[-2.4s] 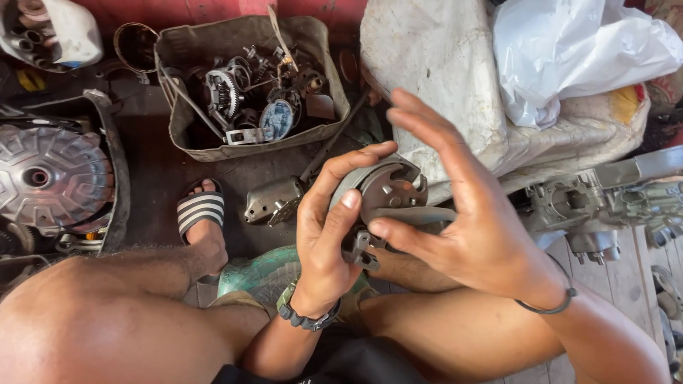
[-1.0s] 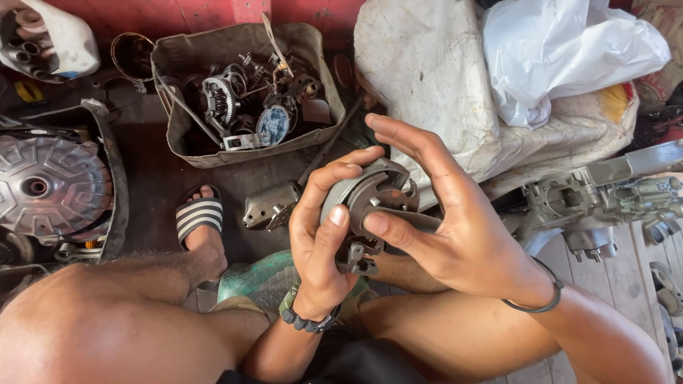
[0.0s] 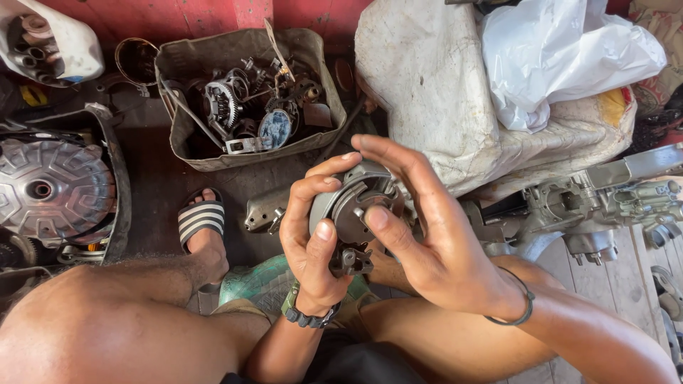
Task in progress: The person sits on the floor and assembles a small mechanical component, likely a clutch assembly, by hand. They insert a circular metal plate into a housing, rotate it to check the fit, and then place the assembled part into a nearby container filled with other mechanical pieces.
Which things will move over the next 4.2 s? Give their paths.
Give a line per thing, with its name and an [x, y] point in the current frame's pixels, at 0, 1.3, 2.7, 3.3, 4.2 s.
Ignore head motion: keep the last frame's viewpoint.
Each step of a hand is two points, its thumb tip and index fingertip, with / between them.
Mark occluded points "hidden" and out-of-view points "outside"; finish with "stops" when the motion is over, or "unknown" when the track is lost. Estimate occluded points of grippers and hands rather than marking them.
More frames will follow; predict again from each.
grey sandpaper strip: [393, 222] [371, 251] [385, 245] [391, 261] [410, 261]
left hand: [326, 224]/[341, 190] [323, 226]/[334, 193] [309, 216]/[322, 181] [320, 229]/[338, 195] [315, 226]/[334, 194]
right hand: [375, 214]/[366, 142] [371, 214]/[369, 142] [378, 207]/[401, 120] [380, 229]/[402, 135] [398, 223]/[412, 137]

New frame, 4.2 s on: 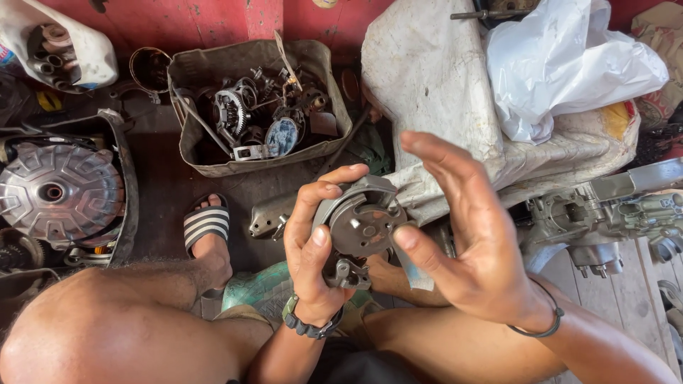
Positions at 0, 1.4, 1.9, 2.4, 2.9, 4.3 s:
round metal clutch assembly: [359, 224] [369, 214] [368, 213] [376, 215] [380, 212] [384, 215]
grey sandpaper strip: [415, 267] [426, 261] [431, 255] [429, 246] [428, 238] [430, 238]
left hand: [323, 231]/[341, 199] [338, 205]/[363, 181] [338, 204]/[363, 181] [347, 206]/[371, 184] [352, 205]/[374, 182] [361, 213]/[381, 185]
right hand: [404, 229]/[419, 145] [391, 232]/[404, 138] [403, 224]/[420, 127] [405, 230]/[415, 139] [395, 234]/[399, 147] [387, 243]/[397, 151]

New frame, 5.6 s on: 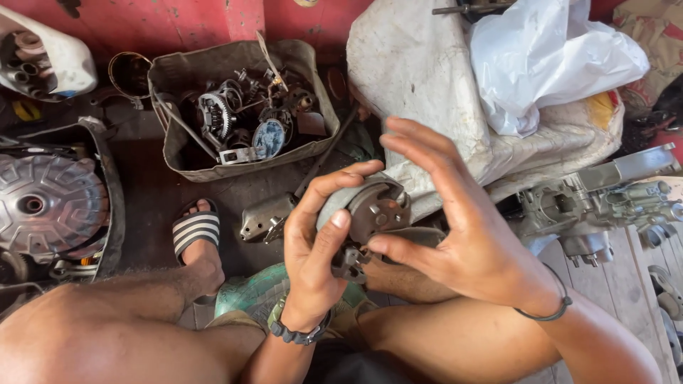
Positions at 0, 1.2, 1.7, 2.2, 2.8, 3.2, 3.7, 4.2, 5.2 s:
round metal clutch assembly: [365, 217] [380, 217] [384, 219] [379, 217] [361, 213] [363, 213] [358, 213] stops
left hand: [343, 215]/[361, 184] [378, 213]/[398, 191] [382, 215]/[403, 194] [372, 213]/[395, 190] [339, 206]/[360, 178] [340, 210]/[359, 180] [333, 213]/[351, 180] [328, 213]/[344, 179] [319, 218]/[336, 183]
right hand: [371, 242]/[384, 140] [378, 244]/[389, 120] [378, 240]/[389, 124] [376, 244]/[389, 122] [374, 234]/[392, 122] [364, 239]/[381, 124] [363, 230]/[379, 126] [374, 226]/[386, 134] [373, 223]/[382, 133]

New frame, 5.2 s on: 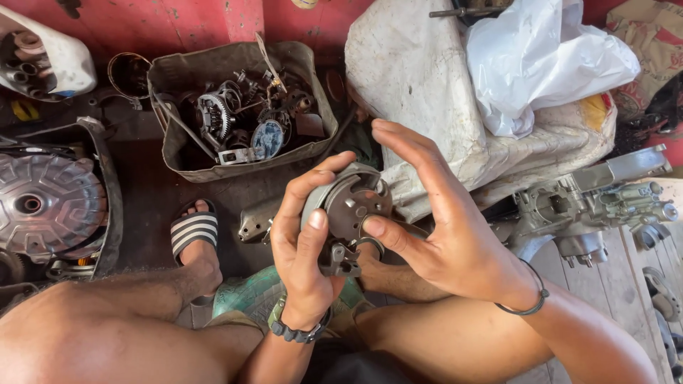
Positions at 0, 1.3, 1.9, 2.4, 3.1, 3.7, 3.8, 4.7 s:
grey sandpaper strip: [408, 229] [405, 230] [397, 228] [399, 230] [397, 230] [405, 242] [409, 242] [403, 242]
left hand: [317, 214]/[333, 181] [322, 226]/[335, 190] [320, 224]/[332, 189] [316, 229]/[326, 192] [314, 225]/[327, 192] [315, 234]/[332, 199] [326, 234]/[342, 199] [322, 245]/[335, 208]
right hand: [370, 219]/[378, 132] [370, 219]/[372, 138] [355, 224]/[362, 138] [366, 223]/[373, 141] [367, 225]/[373, 143] [375, 240]/[386, 148] [367, 237]/[377, 145] [371, 241]/[374, 150]

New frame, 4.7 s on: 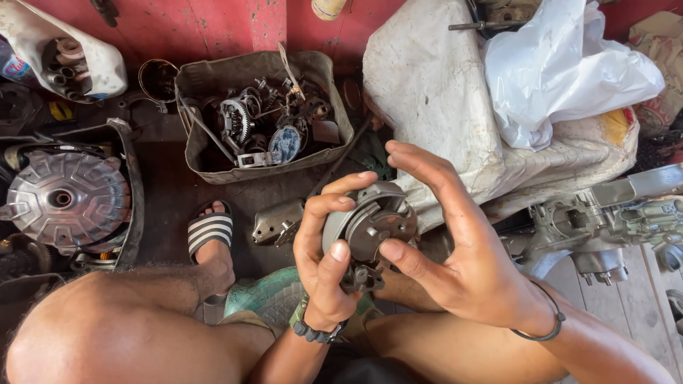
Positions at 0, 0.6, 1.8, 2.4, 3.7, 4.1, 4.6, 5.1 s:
grey sandpaper strip: [420, 246] hidden hidden [448, 223] [440, 237] [434, 248] [446, 230] [445, 238]
left hand: [341, 245]/[353, 211] [342, 241]/[358, 208] [333, 233]/[344, 198] [334, 230]/[345, 198] [352, 225]/[357, 188] [350, 226]/[354, 189] [347, 229]/[347, 192] [350, 230]/[354, 194]
right hand: [389, 244]/[394, 156] [380, 245]/[385, 157] [400, 221]/[409, 144] [409, 214]/[438, 230] [395, 234]/[421, 245] [392, 240]/[418, 251] [404, 220]/[427, 241] [399, 231]/[428, 247]

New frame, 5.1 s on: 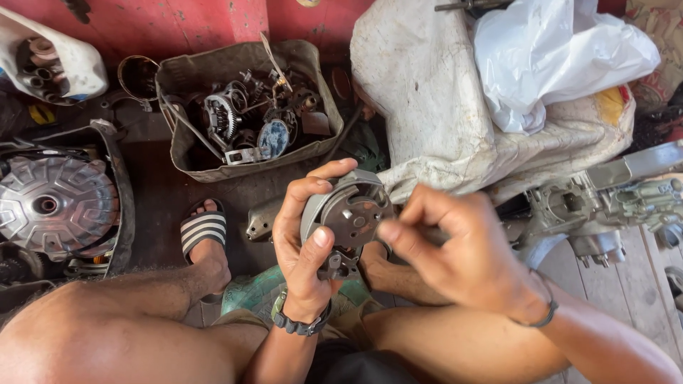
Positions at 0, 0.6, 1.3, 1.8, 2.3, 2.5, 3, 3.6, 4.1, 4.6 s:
round metal clutch assembly: [347, 217] [349, 217] [353, 219] [355, 218] [349, 207] [355, 204] [353, 207] [350, 214] [349, 198] [391, 178]
grey sandpaper strip: [429, 234] [441, 226] [429, 240] [441, 218] [430, 227] [437, 218] [442, 209] [419, 204] [455, 179] [407, 158]
left hand: [326, 232]/[331, 193] [334, 231]/[341, 193] [335, 227]/[348, 192] [334, 213]/[345, 186] [295, 194]/[330, 179] [327, 214]/[347, 160] [342, 220]/[341, 185] [315, 204]/[346, 191] [348, 221]/[332, 167] [397, 193]/[387, 156]
right hand: [381, 229]/[412, 244] [397, 213]/[430, 233] [386, 237]/[409, 246] [397, 212]/[417, 227] [388, 222]/[389, 206] [395, 213]/[396, 202] [398, 208]/[400, 200] [375, 214]/[391, 180] [422, 173]/[432, 175] [412, 144]/[404, 156]

